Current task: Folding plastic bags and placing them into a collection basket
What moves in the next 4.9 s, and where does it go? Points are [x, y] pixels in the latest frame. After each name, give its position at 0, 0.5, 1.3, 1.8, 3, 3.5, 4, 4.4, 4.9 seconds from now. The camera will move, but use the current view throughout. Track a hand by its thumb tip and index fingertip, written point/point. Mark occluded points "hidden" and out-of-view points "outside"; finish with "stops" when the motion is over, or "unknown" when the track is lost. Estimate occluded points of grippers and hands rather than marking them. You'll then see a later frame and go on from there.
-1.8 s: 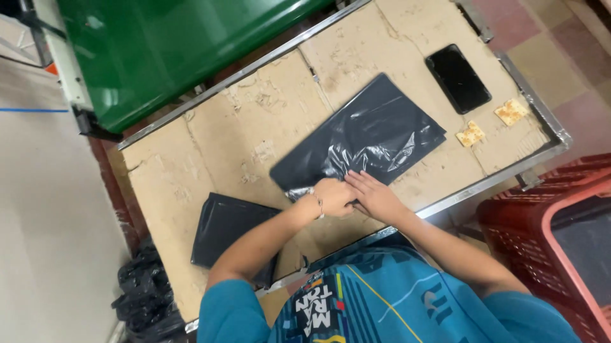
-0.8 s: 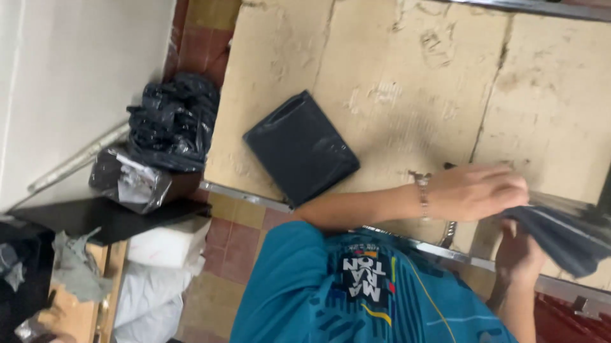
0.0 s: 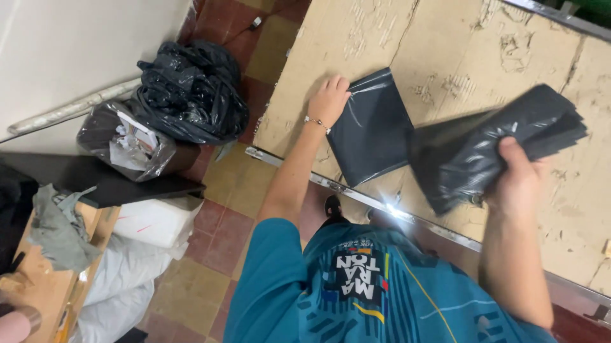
black plastic bag: [496, 145] [371, 123] [387, 159] outside outside outside outside outside hidden
square cracker: outside outside outside outside [592, 230] outside hidden hidden hidden
black plastic bag: hidden hidden hidden hidden hidden outside outside outside [435, 90]
left hand: [351, 94]/[345, 87] [331, 100]/[320, 91] [402, 140]/[397, 120] outside [512, 215]/[508, 202] [476, 16]/[473, 22] outside [426, 16]/[416, 29] [361, 219]/[341, 205]
right hand: [504, 141]/[520, 125] [396, 149]/[398, 147] [413, 182]/[446, 154] outside [592, 231]/[597, 234] outside outside [545, 105]/[578, 80] [443, 185]/[440, 167]

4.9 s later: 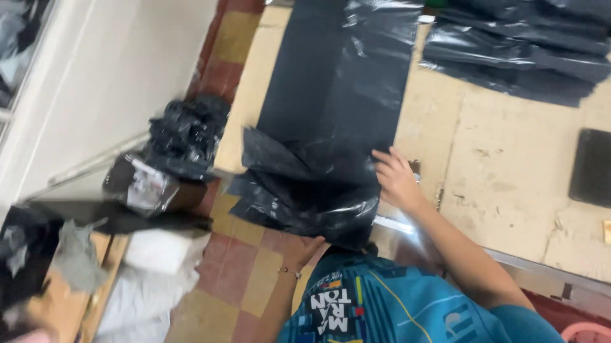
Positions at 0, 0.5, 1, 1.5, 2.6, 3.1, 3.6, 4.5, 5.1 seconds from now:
black plastic bag: [329, 110] [318, 137] [242, 191] [338, 72] [338, 79] [341, 91] [330, 122] [323, 128] [343, 152]
left hand: [320, 230]/[305, 220] [235, 181]/[244, 179] [163, 251]/[195, 220] [269, 49]/[263, 51] [294, 118]/[283, 106] [333, 86]/[340, 83] [280, 74]/[279, 78] [283, 166]/[280, 141] [305, 125]/[307, 133]
right hand: [372, 188]/[372, 173] [353, 219]/[344, 214] [396, 291]/[376, 259] [415, 31]/[423, 29] [396, 127]/[411, 113] [393, 45]/[400, 32] [372, 155]/[369, 151] [353, 138]/[367, 113] [359, 175]/[351, 182]

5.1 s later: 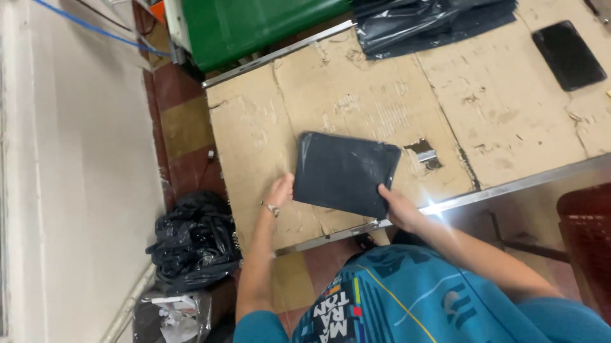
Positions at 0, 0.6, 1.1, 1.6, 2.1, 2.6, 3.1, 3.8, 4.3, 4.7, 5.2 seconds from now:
black plastic bag: [345, 174] [304, 181] [307, 173] stops
black plastic bag: [432, 24] [432, 24] outside outside outside [441, 101] [517, 140] [423, 86] [430, 82] [430, 73] [441, 115]
left hand: [296, 172]/[301, 177] [273, 170]/[259, 171] [381, 119]/[369, 115] [411, 127]/[407, 124] [424, 99]/[427, 99] [377, 151]/[375, 159] [455, 243]/[439, 221] [361, 71]/[340, 69] [435, 68]/[426, 51] [415, 64]/[415, 62] [355, 102]/[360, 107]
right hand: [374, 184]/[371, 195] [452, 94]/[450, 90] outside [480, 13]/outside outside [535, 131]/[540, 127] outside [473, 15]/[482, 7] [458, 14]/[476, 3] outside [533, 108]/[533, 87]

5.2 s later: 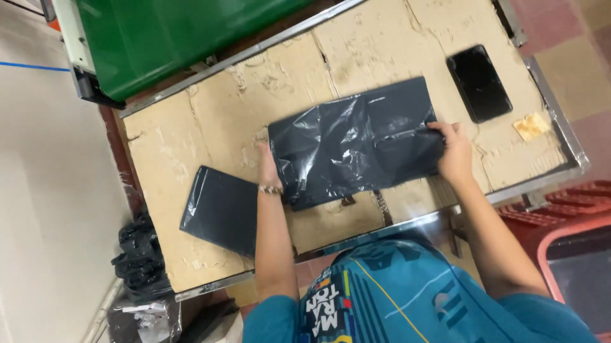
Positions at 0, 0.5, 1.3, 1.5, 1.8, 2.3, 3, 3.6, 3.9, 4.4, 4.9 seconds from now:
black plastic bag: [353, 143] [355, 144] [384, 154] [398, 160] [411, 147] [413, 164] [233, 204] [233, 207] [249, 230] outside [565, 341]
left hand: [264, 136]/[276, 134] [291, 187]/[294, 180] [381, 224]/[380, 225] [372, 145]/[372, 162] [364, 138]/[349, 143] [351, 179]/[352, 181] [193, 201]/[183, 200] [205, 192]/[186, 187] [226, 237]/[223, 227] [397, 287]/[398, 271] [440, 264]/[444, 253]
right hand: [429, 145]/[429, 125] [431, 156]/[427, 141] [377, 213]/[371, 202] [406, 215]/[404, 218] [434, 174]/[425, 183] [415, 168]/[413, 167] [255, 210]/[261, 194] [230, 271]/[218, 254] [270, 233]/[274, 194] outside outside

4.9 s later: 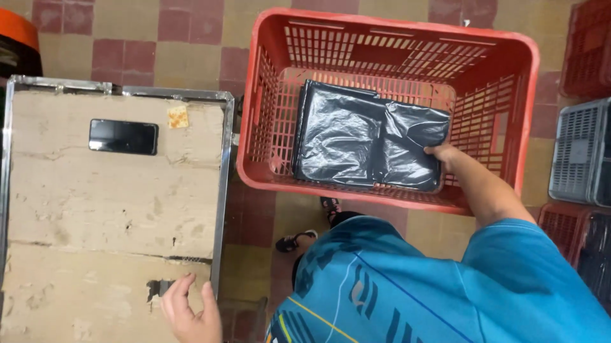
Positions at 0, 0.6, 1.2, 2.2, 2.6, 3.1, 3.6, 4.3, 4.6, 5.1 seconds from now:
black plastic bag: [412, 146] [404, 158] hidden hidden hidden hidden hidden hidden hidden hidden
left hand: [203, 281]/[192, 277] [199, 303]/[191, 298] outside outside outside outside outside outside outside outside
right hand: [423, 148]/[431, 146] [406, 139]/[431, 154] [103, 268]/[98, 262] [35, 220]/[48, 218] [138, 326]/[121, 308] [101, 339]/[98, 332] [117, 304]/[125, 286] [164, 302]/[166, 287] [55, 331]/[38, 330] [30, 339]/[17, 337]

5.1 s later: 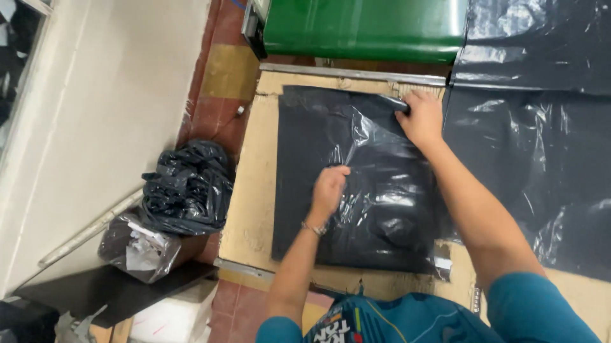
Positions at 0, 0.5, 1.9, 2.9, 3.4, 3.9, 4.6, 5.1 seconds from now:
black plastic bag: [355, 179] [351, 222] [357, 234] [316, 218] stops
black plastic bag: [537, 124] [537, 124] [537, 124] [582, 134] [608, 149] outside [487, 183] [507, 182]
left hand: [341, 172]/[349, 167] [283, 176]/[288, 177] [306, 208]/[317, 219] [444, 230]/[463, 213] [502, 250]/[509, 243] outside [423, 117]/[409, 112] [442, 127]/[433, 105]
right hand: [397, 116]/[405, 108] [412, 259]/[409, 257] [379, 275]/[374, 276] [532, 253]/[542, 255] [507, 254]/[506, 244] unknown

